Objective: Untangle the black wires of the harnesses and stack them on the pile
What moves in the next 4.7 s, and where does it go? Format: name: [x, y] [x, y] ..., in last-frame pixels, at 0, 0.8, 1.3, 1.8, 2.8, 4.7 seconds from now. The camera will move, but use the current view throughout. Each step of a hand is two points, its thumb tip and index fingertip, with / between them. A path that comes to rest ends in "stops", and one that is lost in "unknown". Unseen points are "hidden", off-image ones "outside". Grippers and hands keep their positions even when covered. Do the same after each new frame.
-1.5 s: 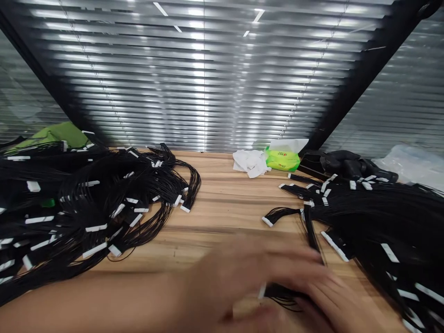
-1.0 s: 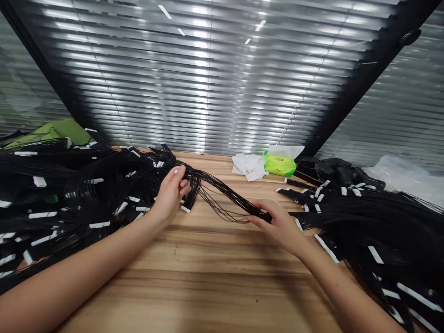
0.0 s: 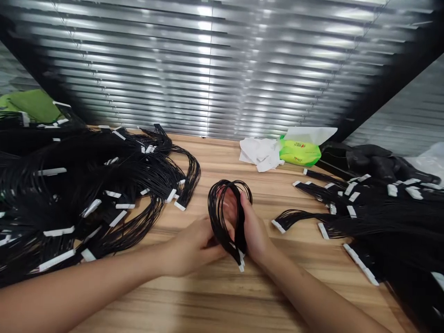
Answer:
black wire harness with white connectors: [230, 216] [214, 177] [212, 180] [198, 191] [215, 166] [203, 191]
left hand: [233, 245]/[232, 246] [215, 203]/[214, 193] [208, 200]/[224, 204] [211, 195]/[209, 210] [212, 206]/[213, 195] [212, 217]/[230, 225]
right hand: [242, 189]/[223, 187] [225, 203]/[222, 204] [216, 213]/[221, 213] [224, 204]/[221, 203] [246, 192]/[244, 190] [216, 215]/[209, 220]

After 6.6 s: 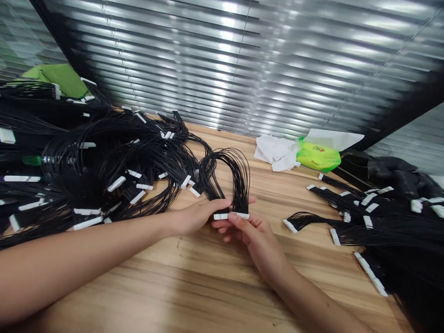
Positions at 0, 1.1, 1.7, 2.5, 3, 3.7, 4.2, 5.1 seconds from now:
black wire harness with white connectors: [225, 176] [247, 167] [245, 168] [242, 166] [223, 181] [250, 166] stops
left hand: [234, 202]/[234, 221] [231, 199]/[238, 195] [235, 199]/[219, 196] [207, 175]/[209, 154] [211, 165]/[221, 168] [218, 177]/[210, 194] [217, 178]/[207, 195] [230, 194]/[224, 194]
right hand: [227, 213]/[218, 220] [252, 198]/[247, 202] [253, 197]/[249, 204] [254, 200]/[248, 210] [249, 209]/[242, 216] [259, 201]/[253, 213] [255, 204]/[249, 212] [258, 201]/[254, 213]

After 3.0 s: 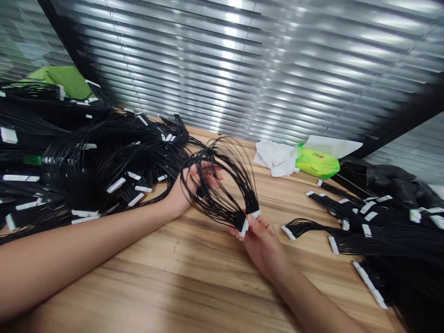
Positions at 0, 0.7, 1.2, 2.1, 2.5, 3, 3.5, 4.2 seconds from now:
black wire harness with white connectors: [222, 185] [249, 171] [248, 171] [251, 170] [247, 172] [243, 175] [251, 171] [243, 172]
left hand: [211, 169]/[221, 173] [217, 181]/[209, 198] [216, 182]/[206, 199] [229, 199]/[223, 198] [229, 201]/[234, 201] [230, 203]/[233, 203] [230, 206]/[213, 206] [208, 177]/[215, 174]
right hand: [248, 215]/[240, 221] [257, 206]/[251, 218] [253, 210]/[247, 218] [257, 207]/[252, 219] [254, 206]/[249, 217] [250, 205]/[246, 218] [259, 199]/[256, 206] [257, 202]/[253, 215]

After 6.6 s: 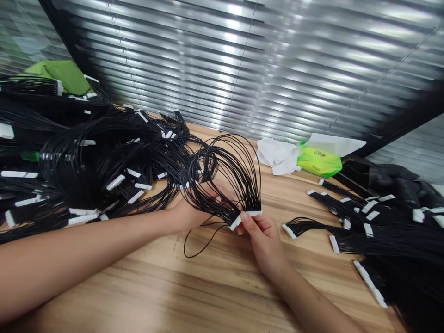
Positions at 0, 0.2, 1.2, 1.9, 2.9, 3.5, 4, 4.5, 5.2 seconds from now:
black wire harness with white connectors: [222, 183] [221, 183] [255, 167] [248, 170] [255, 169] [247, 171] [229, 184] [228, 184] [237, 191]
left hand: [233, 202]/[232, 209] [230, 196]/[231, 197] [233, 200]/[240, 186] [227, 203]/[240, 202] [231, 215]/[217, 216] [222, 183]/[222, 186] [212, 166]/[215, 162] [215, 164]/[213, 165] [225, 189]/[230, 190]
right hand: [242, 213]/[238, 228] [240, 212]/[236, 226] [261, 201]/[255, 213] [258, 201]/[252, 213] [265, 196]/[264, 206] [258, 201]/[253, 211] [250, 210]/[243, 213] [253, 203]/[251, 213] [262, 205]/[257, 209]

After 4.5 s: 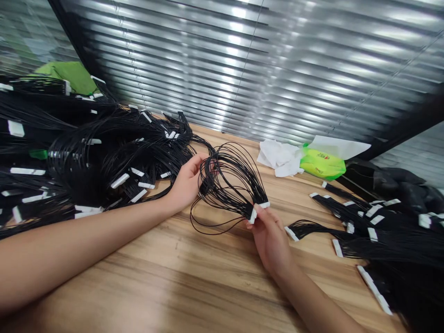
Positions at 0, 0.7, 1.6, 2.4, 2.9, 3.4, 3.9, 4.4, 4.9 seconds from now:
black wire harness with white connectors: [230, 185] [239, 192] [265, 172] [260, 169] [259, 171] [254, 170] [247, 172] [246, 173] [257, 169]
left hand: [218, 165]/[216, 165] [228, 190]/[233, 190] [226, 191]/[222, 176] [222, 185]/[226, 184] [229, 191]/[228, 193] [231, 199]/[236, 197] [235, 204]/[235, 201] [233, 200]/[232, 201] [224, 191]/[220, 199]
right hand: [256, 204]/[253, 214] [265, 206]/[260, 210] [275, 195]/[273, 199] [271, 197]/[267, 205] [269, 199]/[265, 212] [264, 204]/[258, 213] [257, 204]/[251, 215] [256, 205]/[253, 218] [270, 197]/[267, 205]

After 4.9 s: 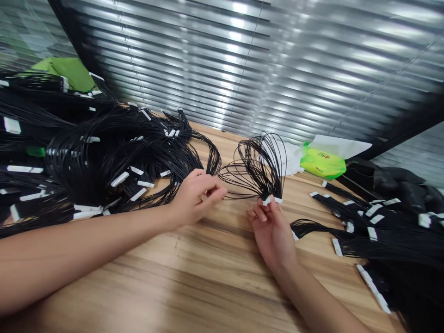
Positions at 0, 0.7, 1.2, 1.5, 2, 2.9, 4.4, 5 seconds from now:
black wire harness with white connectors: [257, 168] [253, 183] [247, 181] [222, 189] [225, 186] [253, 172] [256, 170] [242, 175]
left hand: [224, 190]/[220, 198] [218, 175]/[225, 165] [229, 194]/[231, 195] [229, 187]/[235, 189] [239, 204]/[239, 205] [232, 200]/[237, 193] [226, 190]/[231, 193] [221, 192]/[228, 197]
right hand: [270, 196]/[268, 204] [265, 219]/[255, 226] [268, 203]/[260, 208] [248, 213]/[240, 215] [249, 211]/[242, 222] [264, 204]/[258, 213] [265, 204]/[257, 207] [258, 207]/[251, 213]

